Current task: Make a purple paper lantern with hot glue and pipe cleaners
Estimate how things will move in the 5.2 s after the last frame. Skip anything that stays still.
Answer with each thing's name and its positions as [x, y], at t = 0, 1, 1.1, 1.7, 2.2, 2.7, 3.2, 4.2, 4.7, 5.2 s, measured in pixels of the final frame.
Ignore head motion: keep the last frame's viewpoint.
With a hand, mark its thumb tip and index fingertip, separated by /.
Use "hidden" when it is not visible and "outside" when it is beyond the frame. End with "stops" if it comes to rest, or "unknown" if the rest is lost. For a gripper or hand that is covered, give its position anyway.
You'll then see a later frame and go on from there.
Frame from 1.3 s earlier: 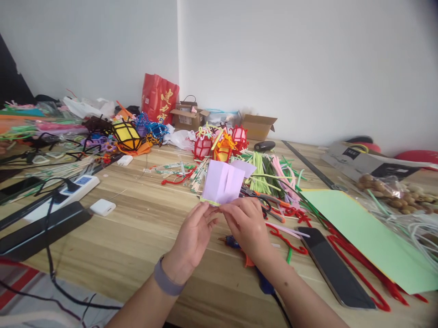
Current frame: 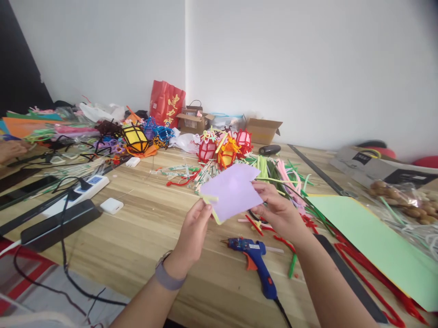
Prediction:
purple paper lantern with green pipe cleaner trim: [231, 195] [231, 200] [232, 202] [237, 208] [236, 215] [238, 208] [227, 193] [221, 189] [224, 191] [213, 183]
left hand: [213, 203]/[220, 196] [214, 204]/[219, 210] [215, 204]/[220, 212] [224, 213]/[223, 222] [213, 202]/[215, 210] [221, 210]/[219, 214] [222, 208]/[217, 210] [214, 202]/[214, 204] [207, 200]/[216, 200] [209, 207]/[207, 203]
right hand: [252, 206]/[247, 208] [250, 206]/[245, 205] [250, 205]/[246, 205] [246, 198]/[244, 196] [240, 201]/[239, 208] [248, 192]/[246, 199] [221, 215]/[223, 217] [232, 211]/[228, 208] [227, 211]/[226, 215] [230, 209]/[228, 204]

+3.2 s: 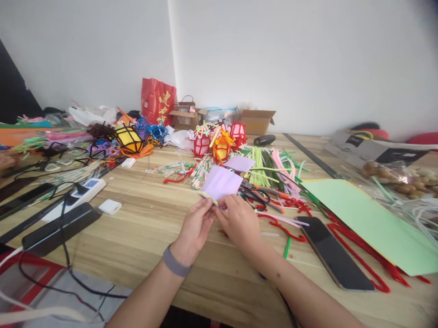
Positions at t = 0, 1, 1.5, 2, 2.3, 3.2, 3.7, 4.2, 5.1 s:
purple paper lantern with green pipe cleaner trim: [221, 185] [214, 181] [217, 183] [206, 176] [207, 177] [215, 185] [220, 187] [222, 184] [219, 187]
left hand: [216, 199]/[212, 202] [208, 195]/[208, 196] [202, 193]/[210, 192] [204, 200]/[201, 196] [202, 200]/[200, 194] [218, 202]/[213, 189] [222, 209]/[217, 195] [208, 197]/[206, 203] [217, 204]/[214, 192]
right hand: [216, 206]/[219, 208] [226, 202]/[222, 199] [221, 202]/[220, 205] [223, 200]/[221, 194] [232, 196]/[227, 196] [227, 200]/[226, 201] [223, 202]/[223, 208] [219, 210]/[221, 216] [221, 205]/[221, 210]

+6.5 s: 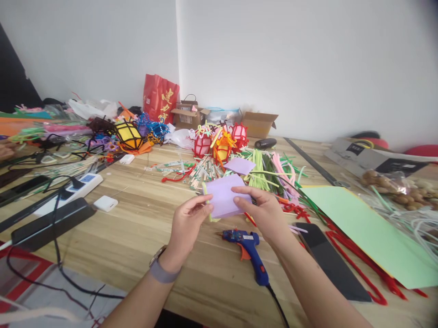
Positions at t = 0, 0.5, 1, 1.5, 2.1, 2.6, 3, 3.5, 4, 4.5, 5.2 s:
left hand: [213, 205]/[211, 196] [206, 201]/[205, 196] [204, 201]/[204, 195] [209, 206]/[211, 201] [212, 209]/[216, 204] [213, 209]/[217, 205] [210, 208]/[212, 203] [206, 205]/[207, 200] [206, 205]/[207, 200] [204, 202]/[203, 196] [204, 203]/[203, 198]
right hand: [235, 198]/[231, 190] [232, 201]/[229, 192] [230, 199]/[227, 197] [222, 204]/[219, 198] [219, 206]/[216, 204] [221, 205]/[218, 208] [223, 203]/[223, 204] [227, 202]/[226, 203] [229, 201]/[228, 201] [236, 198]/[236, 198] [238, 196]/[236, 200]

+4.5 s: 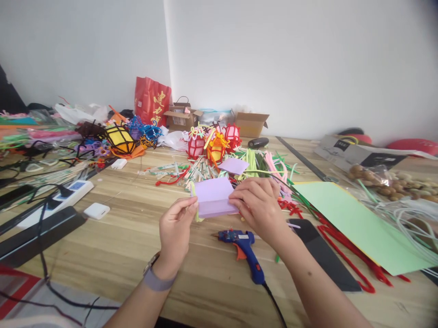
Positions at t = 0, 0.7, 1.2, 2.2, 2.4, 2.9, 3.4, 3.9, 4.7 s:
purple paper lantern with green pipe cleaner trim: [214, 198] [216, 198] [215, 196] [218, 201] [219, 200] [210, 186] [207, 187] [204, 186] [208, 190]
blue hot glue gun: [245, 247] [245, 247] [245, 247] [245, 247] [245, 247] [245, 247] [245, 247] [245, 247] [258, 239]
left hand: [197, 204]/[196, 199] [198, 205]/[197, 200] [197, 204]/[196, 198] [203, 201]/[211, 208] [212, 205]/[213, 210] [205, 203]/[202, 204] [205, 202]/[204, 203] [203, 201]/[199, 201] [204, 203]/[199, 200]
right hand: [229, 199]/[229, 198] [230, 197]/[229, 201] [236, 195]/[231, 195] [222, 206]/[218, 210] [220, 207]/[214, 209] [213, 209]/[212, 212] [228, 202]/[226, 213] [267, 194]/[276, 219] [258, 250]/[258, 250]

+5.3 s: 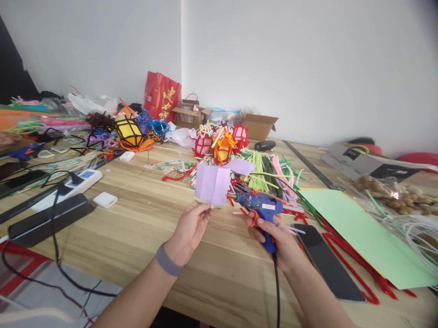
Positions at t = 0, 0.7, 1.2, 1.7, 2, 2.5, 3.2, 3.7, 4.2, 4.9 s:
blue hot glue gun: [264, 213] [257, 219] [257, 219] [259, 222] [258, 221] [255, 221] [252, 223] stops
right hand: [257, 216]/[250, 216] [245, 223]/[241, 224] [243, 225]/[240, 226] [244, 227]/[241, 228] [243, 226]/[241, 227] [240, 225]/[239, 227] [239, 226]/[238, 227] [240, 228]/[240, 229] stops

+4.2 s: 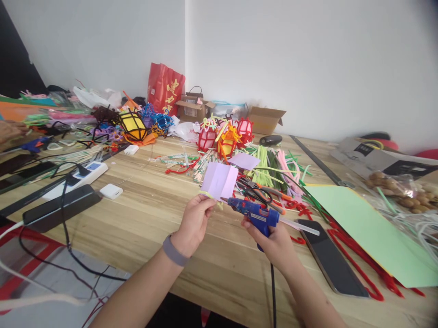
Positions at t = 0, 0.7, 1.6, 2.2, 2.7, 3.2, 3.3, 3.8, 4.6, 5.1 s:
purple paper lantern with green pipe cleaner trim: [220, 182] [220, 182] [220, 182] [220, 182] [220, 183] [200, 173] [198, 171] [208, 174] [214, 176] [217, 176]
blue hot glue gun: [259, 219] [258, 219] [258, 219] [258, 220] [257, 220] [257, 229] [248, 240] [245, 250] stops
left hand: [218, 201]/[211, 201] [218, 200]/[211, 201] [219, 202]/[211, 201] [218, 202]/[212, 200] [218, 201]/[211, 200] [203, 191]/[197, 190] [200, 189]/[195, 189] [204, 190]/[202, 189] [209, 192]/[208, 189] [210, 192]/[207, 192]
right hand: [244, 221]/[243, 223] [245, 221]/[244, 225] [245, 222]/[245, 225] [246, 222]/[245, 226] [245, 222]/[246, 226] [246, 235]/[250, 242] [243, 248]/[252, 256] [221, 201]/[222, 200] stops

